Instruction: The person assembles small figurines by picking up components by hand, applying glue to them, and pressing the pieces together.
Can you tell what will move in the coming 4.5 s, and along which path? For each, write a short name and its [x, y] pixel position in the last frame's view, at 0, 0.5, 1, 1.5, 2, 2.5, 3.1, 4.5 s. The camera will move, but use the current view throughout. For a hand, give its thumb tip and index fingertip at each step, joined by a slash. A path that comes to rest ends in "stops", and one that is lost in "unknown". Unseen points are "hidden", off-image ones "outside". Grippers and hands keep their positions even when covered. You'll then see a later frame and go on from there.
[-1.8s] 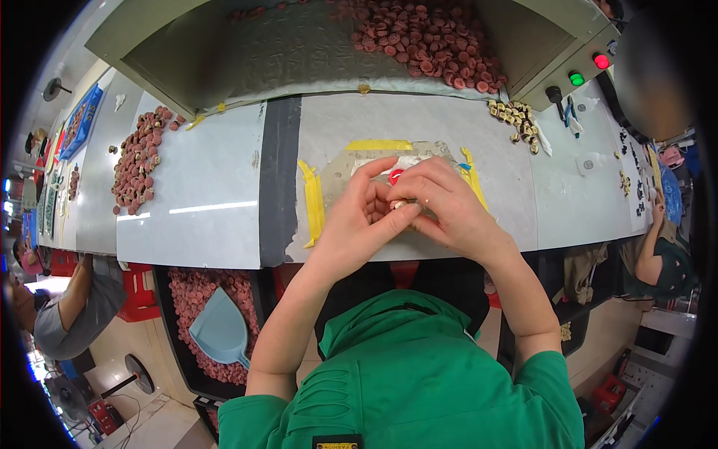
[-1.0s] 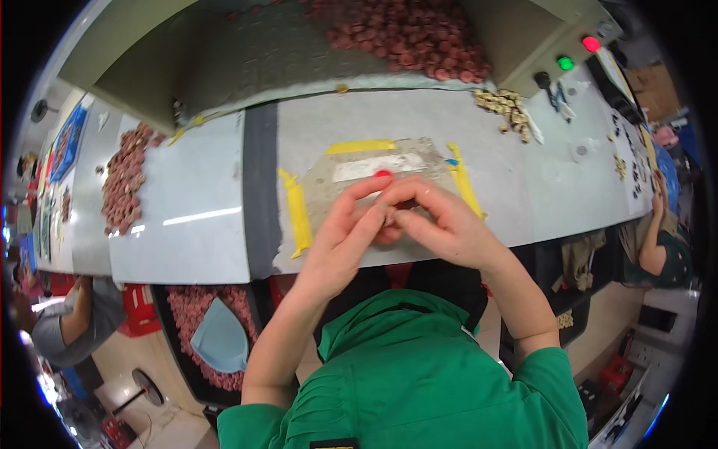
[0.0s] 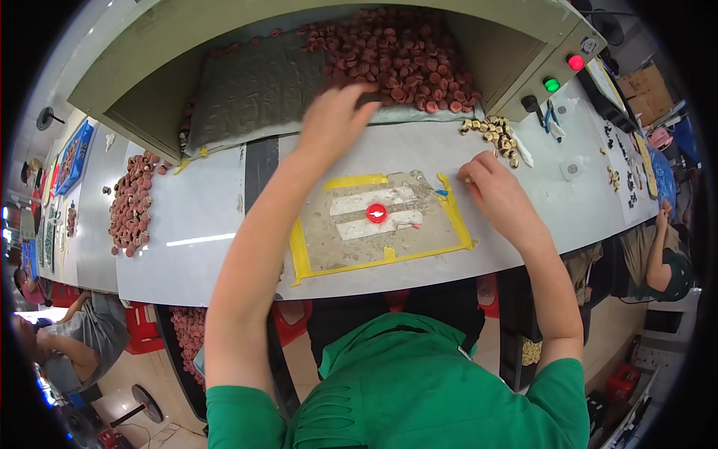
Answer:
cream and black figurine head: [467, 180] [456, 176] [378, 211] [374, 213] [360, 219] [359, 227] [363, 239] hidden
left hand: [375, 111]/[370, 95] [339, 137]/[341, 126] [334, 222]/[345, 206] [331, 223]/[342, 204] [337, 221]/[353, 209] [344, 223]/[355, 209] [371, 238]/[359, 202] [154, 205]/[146, 195]
right hand: [474, 183]/[469, 175] [466, 181]/[464, 172] [394, 214]/[388, 205] [391, 218]/[382, 208] [376, 221]/[365, 211] [372, 232]/[364, 212] [376, 253]/[364, 232] [479, 138]/[478, 126]

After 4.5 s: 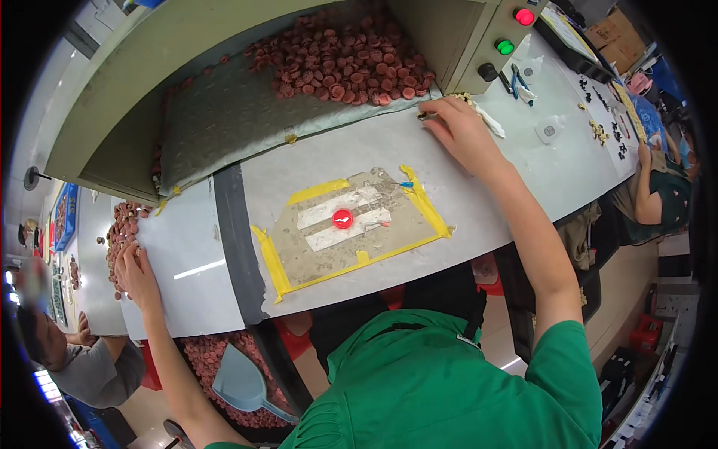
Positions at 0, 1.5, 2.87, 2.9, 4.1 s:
cream and black figurine head: [423, 116] [346, 218] [324, 238] [324, 238] [339, 255]
pink figurine cap: hidden [309, 238] [317, 239] [317, 240] [346, 255]
left hand: [144, 250]/[135, 242] [300, 244]/[308, 217] [318, 251]/[316, 231] [319, 251]/[316, 232] [328, 248]/[337, 224]
right hand: [437, 123]/[433, 111] [364, 217]/[358, 208] [337, 244]/[331, 232] [337, 244]/[332, 233] [354, 258]/[345, 244]

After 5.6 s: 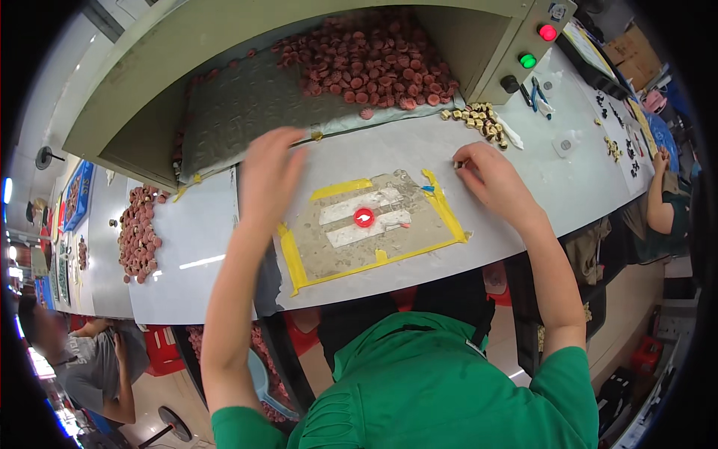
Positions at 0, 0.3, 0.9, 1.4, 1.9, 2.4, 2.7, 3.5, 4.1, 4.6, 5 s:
cream and black figurine head: [458, 164] [450, 169] [425, 187] [354, 227] [356, 223] [360, 219] [346, 218] [362, 242] [353, 246] hidden hidden
pink figurine cap: [366, 113] [355, 145] [330, 227] [330, 229] [331, 228] [332, 227] [335, 226] [357, 241] [361, 242] [357, 243] hidden
left hand: [303, 151]/[300, 134] [357, 122]/[354, 107] [318, 234]/[327, 211] [317, 235]/[327, 212] [316, 235]/[326, 210] [317, 235]/[327, 212] [320, 235]/[329, 213] [343, 241]/[332, 206] [340, 240]/[350, 211] [343, 237]/[354, 212] [297, 251]/[290, 231]
right hand: [465, 169]/[466, 162] [453, 173]/[456, 164] [431, 191]/[429, 184] [368, 230]/[364, 222] [370, 226]/[364, 218] [375, 220]/[363, 213] [361, 224]/[352, 212] [356, 258]/[350, 237] [367, 249]/[354, 232] [365, 249]/[355, 238] [402, 248]/[385, 231]

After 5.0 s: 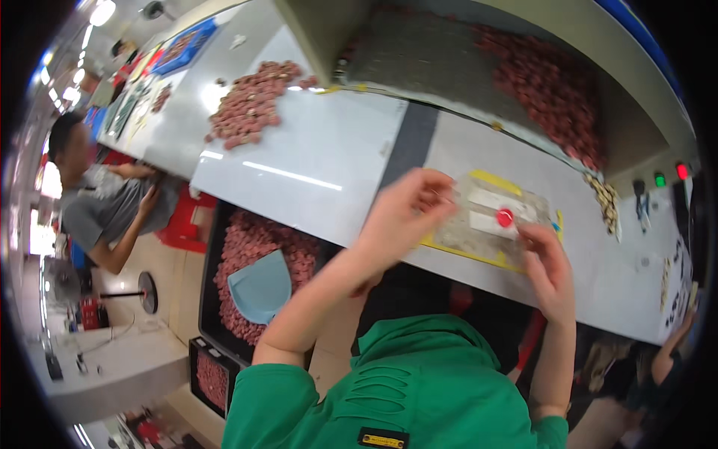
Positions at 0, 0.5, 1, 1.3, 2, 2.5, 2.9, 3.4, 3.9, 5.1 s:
left hand: [444, 204]/[445, 182] [304, 126]/[302, 108] [530, 283]/[544, 273] [520, 275]/[536, 270] [358, 76]/[350, 80] [340, 73]/[332, 80] [336, 73]/[330, 82] [331, 71]/[327, 79] [334, 73]/[329, 78] [335, 78]/[331, 81]
right hand: [530, 255]/[526, 234] [524, 267]/[516, 251] [517, 296]/[510, 277] [509, 296]/[502, 282] [296, 325]/[297, 286] [325, 365]/[308, 337] [324, 367]/[314, 337] [350, 386]/[340, 363] [524, 427]/[536, 410] unknown

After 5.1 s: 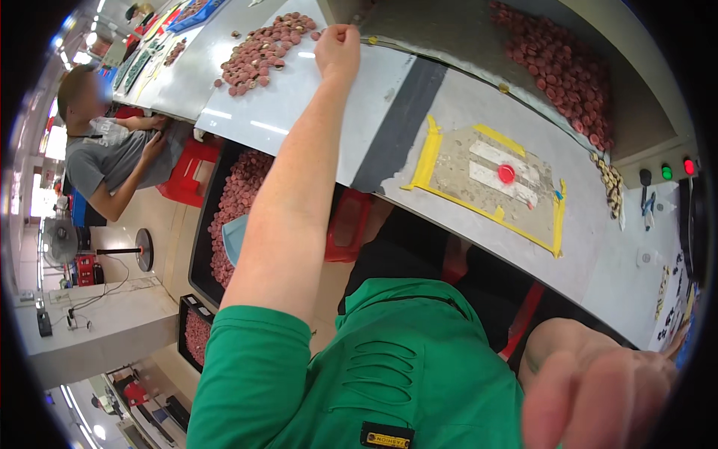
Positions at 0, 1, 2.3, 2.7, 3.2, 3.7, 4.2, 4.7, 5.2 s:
cream and black figurine head: hidden hidden [602, 157] [590, 185] [589, 194] [593, 198] [593, 197] [581, 186] [507, 172]
pink figurine cap: hidden hidden [560, 149] hidden hidden hidden hidden hidden [479, 167]
left hand: [356, 30]/[352, 33] [390, 24]/[391, 26] [527, 87]/[526, 76] [569, 162]/[574, 148] outside outside outside/[437, 444] [384, 402]/[401, 401] [477, 156]/[491, 148]

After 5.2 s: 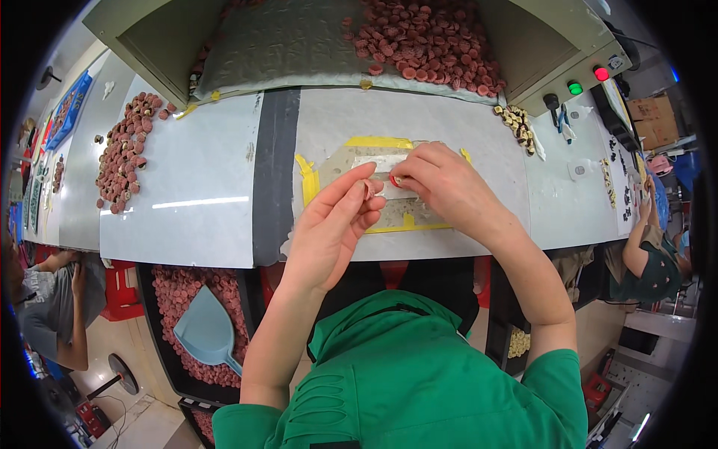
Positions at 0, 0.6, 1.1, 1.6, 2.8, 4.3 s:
cream and black figurine head: [398, 180] [402, 180] [409, 174] [403, 183] [428, 208] hidden
pink figurine cap: [368, 187] [375, 174] [385, 177] [395, 178] [428, 211] hidden
left hand: [358, 188]/[371, 167] [360, 174]/[375, 154] [374, 180]/[381, 162] [390, 191]/[393, 174] [426, 195]/[429, 176] [376, 69]/[369, 56]
right hand: [413, 182]/[406, 171] [414, 183]/[409, 173] [421, 182]/[416, 172] [415, 189]/[408, 177] [445, 219]/[435, 202] [500, 144]/[497, 138]

